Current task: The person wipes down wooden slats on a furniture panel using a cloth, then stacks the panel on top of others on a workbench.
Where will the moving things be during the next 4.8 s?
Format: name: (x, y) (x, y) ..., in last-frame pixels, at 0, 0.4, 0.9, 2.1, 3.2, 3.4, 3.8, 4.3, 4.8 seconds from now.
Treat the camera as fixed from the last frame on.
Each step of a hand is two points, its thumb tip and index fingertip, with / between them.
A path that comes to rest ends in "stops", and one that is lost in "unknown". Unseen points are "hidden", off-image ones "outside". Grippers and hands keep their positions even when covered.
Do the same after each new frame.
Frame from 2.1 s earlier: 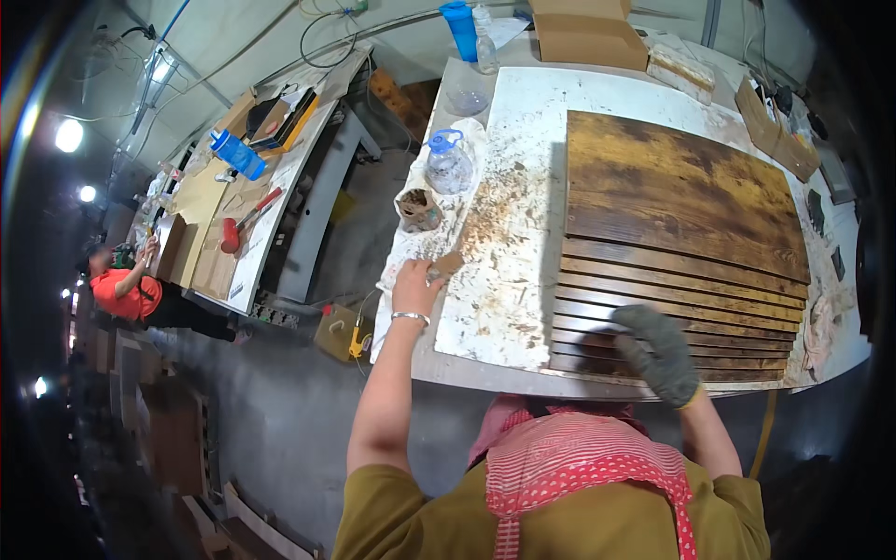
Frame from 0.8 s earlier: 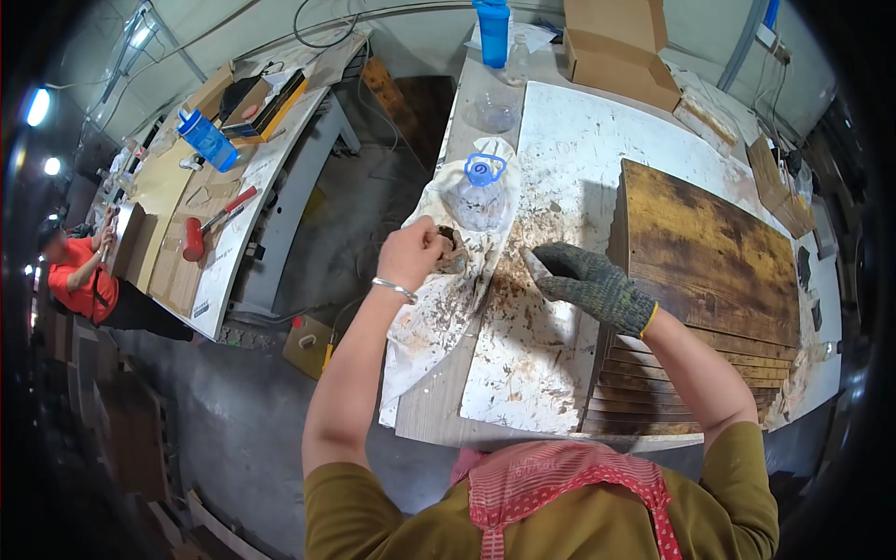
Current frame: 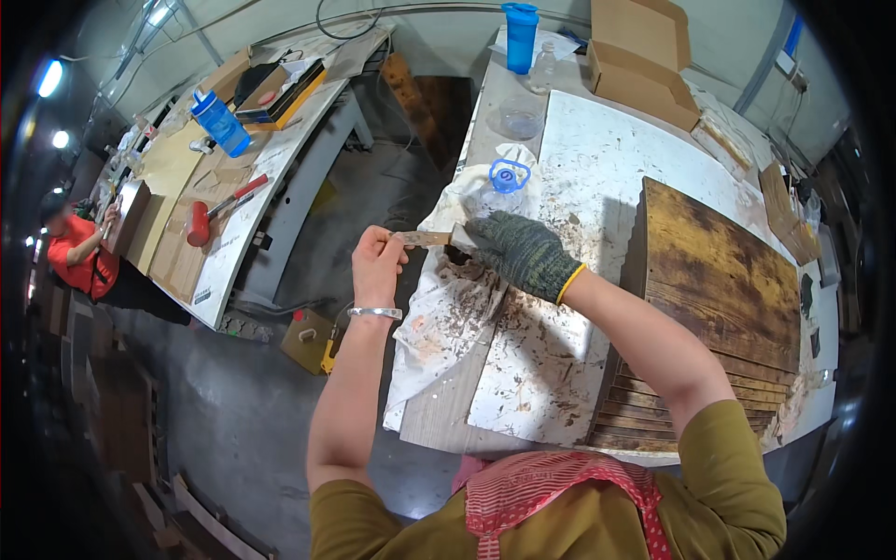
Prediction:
small brown-and-white sanding block: (463, 239) (482, 257) (495, 254) (495, 261) hidden hidden hidden (706, 482) (695, 485)
thin stained metal scraper blade: (423, 238) (445, 260) (454, 265) (443, 266) hidden hidden hidden hidden hidden
left hand: (398, 235)/(397, 243) (426, 259)/(424, 268) (432, 280)/(427, 285) (418, 276)/(416, 286) (506, 233)/(497, 222) (615, 242)/(611, 230) (685, 292)/(691, 270) (669, 286)/(684, 263) (689, 305)/(699, 279)
right hand: (484, 248)/(479, 219) (506, 251)/(482, 251) (516, 250)/(493, 246) (512, 258)/(496, 262) (635, 345)/(614, 329) (679, 385)/(671, 378) (732, 464)/(729, 463) (706, 490)/(706, 480) (696, 492)/(697, 482)

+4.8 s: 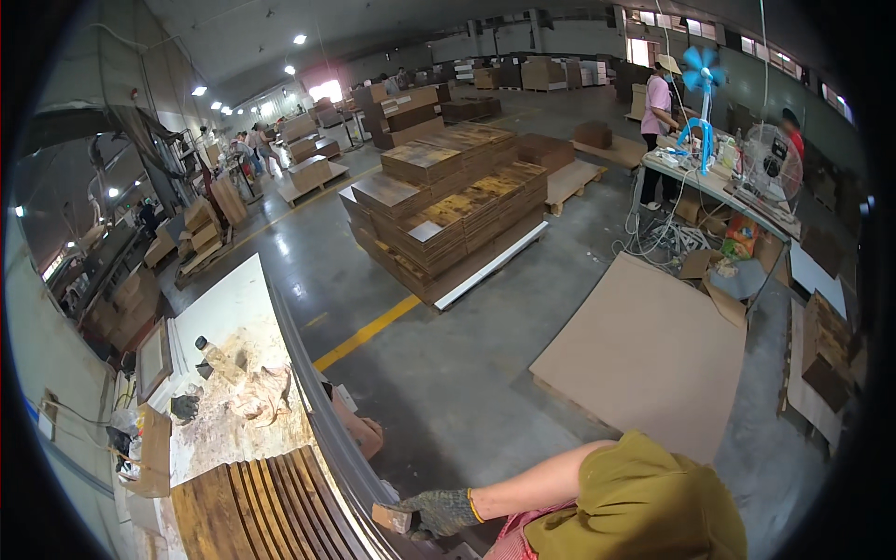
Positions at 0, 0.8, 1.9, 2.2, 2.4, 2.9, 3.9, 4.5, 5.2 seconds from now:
small brown-and-white sanding block: (393, 518) (382, 481) (329, 458) (359, 521) outside outside (353, 540) (313, 458) (298, 460)
right hand: (397, 508)/(390, 519) (382, 470)/(383, 481) (339, 461)/(324, 449) (373, 524)/(353, 513) outside/(382, 557) outside (368, 537)/(347, 533) (321, 461)/(309, 448) (310, 464)/(294, 450)

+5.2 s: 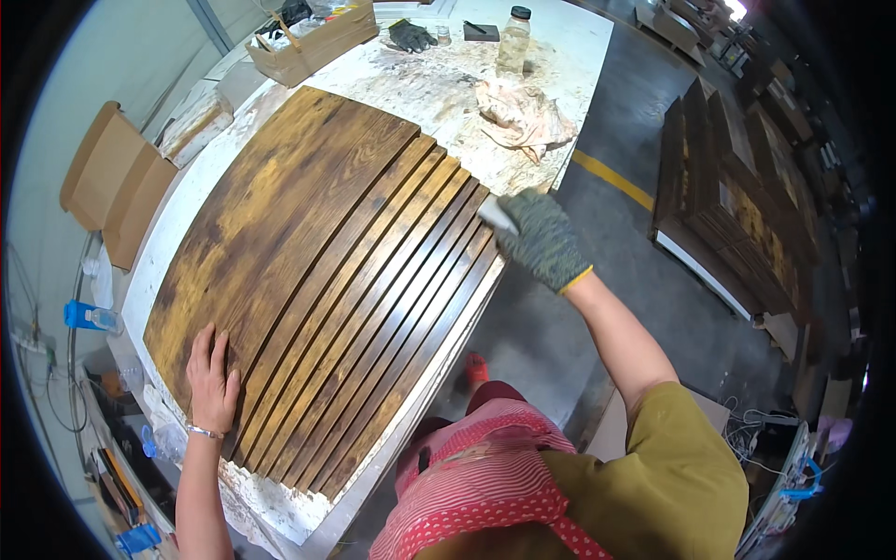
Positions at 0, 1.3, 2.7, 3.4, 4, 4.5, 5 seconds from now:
small brown-and-white sanding block: (496, 214) (311, 464) (514, 191) (468, 243) (445, 255) (439, 252) (412, 295)
left hand: (234, 372)/(220, 336) (256, 347)/(241, 312) (243, 373)/(227, 337) stops
right hand: (501, 233)/(504, 202) (328, 475)/(324, 459) (513, 202)/(520, 182) (475, 258)/(478, 231) (463, 268)/(458, 236) (457, 276)/(439, 243) (430, 300)/(425, 272)

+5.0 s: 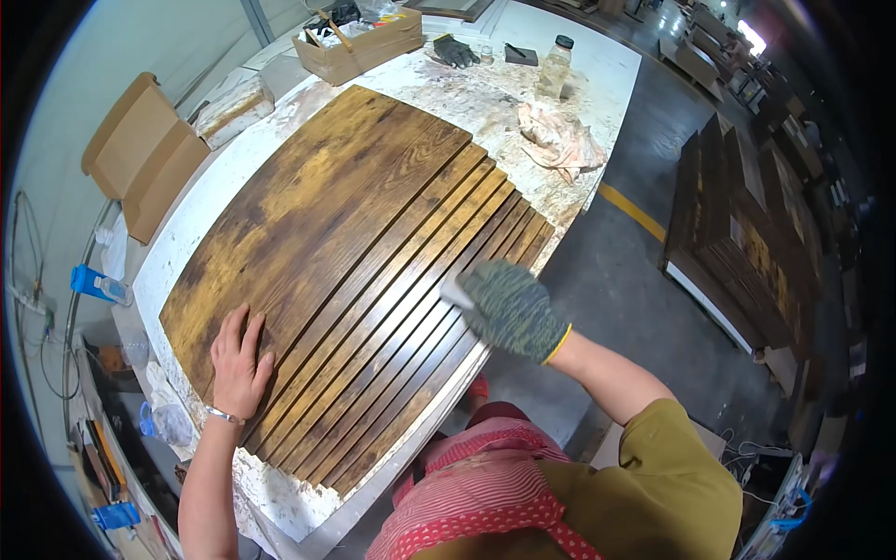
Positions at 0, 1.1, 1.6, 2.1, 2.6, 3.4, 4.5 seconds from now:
small brown-and-white sanding block: (456, 293) (357, 405) (309, 455) (296, 450) (318, 434) (544, 180) (414, 233)
left hand: (269, 357)/(256, 318) (231, 374)/(218, 345) (236, 369)/(224, 341) (237, 366)/(225, 338) (227, 376)/(220, 348) (219, 387)/(209, 360) (218, 390)/(209, 360)
right hand: (473, 298)/(471, 271) (376, 422)/(364, 396) (318, 470)/(323, 454) (315, 461)/(312, 446) (339, 434)/(325, 425) (544, 185)/(553, 178) (434, 248)/(425, 213)

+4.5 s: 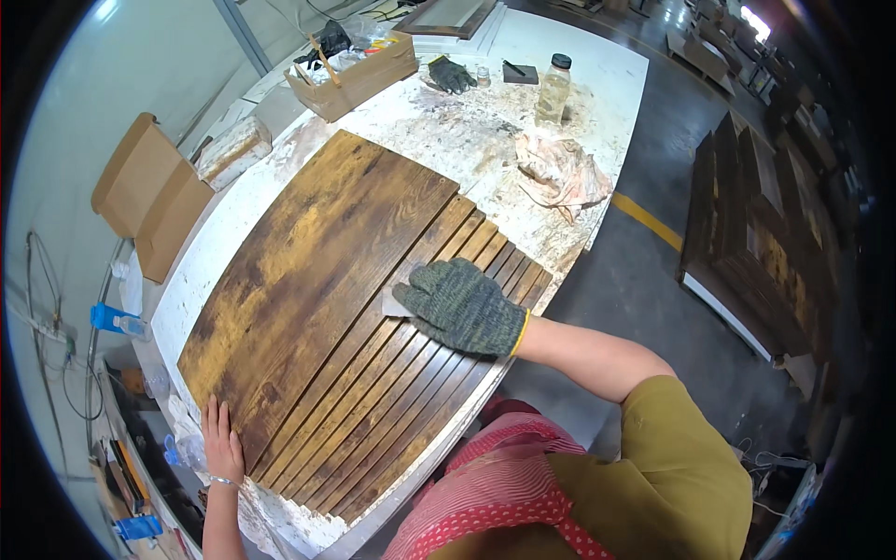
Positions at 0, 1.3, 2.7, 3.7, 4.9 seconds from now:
small brown-and-white sanding block: (396, 301) (457, 193) (257, 481) (431, 274) (353, 400)
left hand: (232, 432)/(222, 405) (233, 442)/(226, 414) (239, 417)/(240, 395) (233, 424)/(226, 396) (235, 422)/(228, 394)
right hand: (416, 315)/(406, 279) (461, 204)/(469, 194) (270, 493)/(262, 475) (425, 285)/(443, 257) (354, 417)/(367, 400)

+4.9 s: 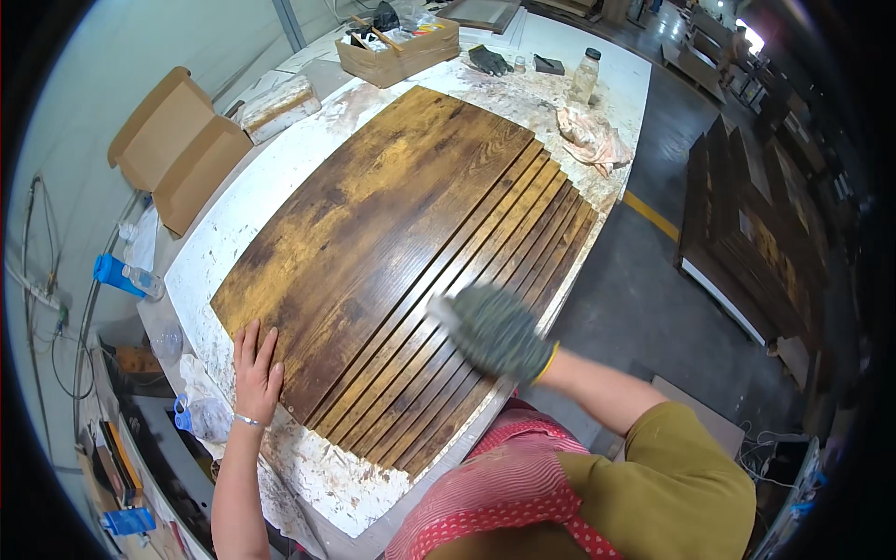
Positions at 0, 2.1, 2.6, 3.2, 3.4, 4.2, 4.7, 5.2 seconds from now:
small brown-and-white sanding block: (442, 311) (354, 409) (484, 281) (461, 294) (546, 206) (487, 264) (378, 390) (337, 436)
left hand: (279, 366)/(272, 335) (272, 348)/(275, 322) (265, 355)/(267, 329) (259, 364)/(257, 339) unknown
right hand: (446, 327)/(455, 313) (361, 433)/(362, 423) (484, 304)/(493, 291) (487, 293)/(473, 271) (536, 224)/(542, 208) (491, 280)/(493, 253) (388, 408)/(390, 398) (350, 453)/(346, 437)

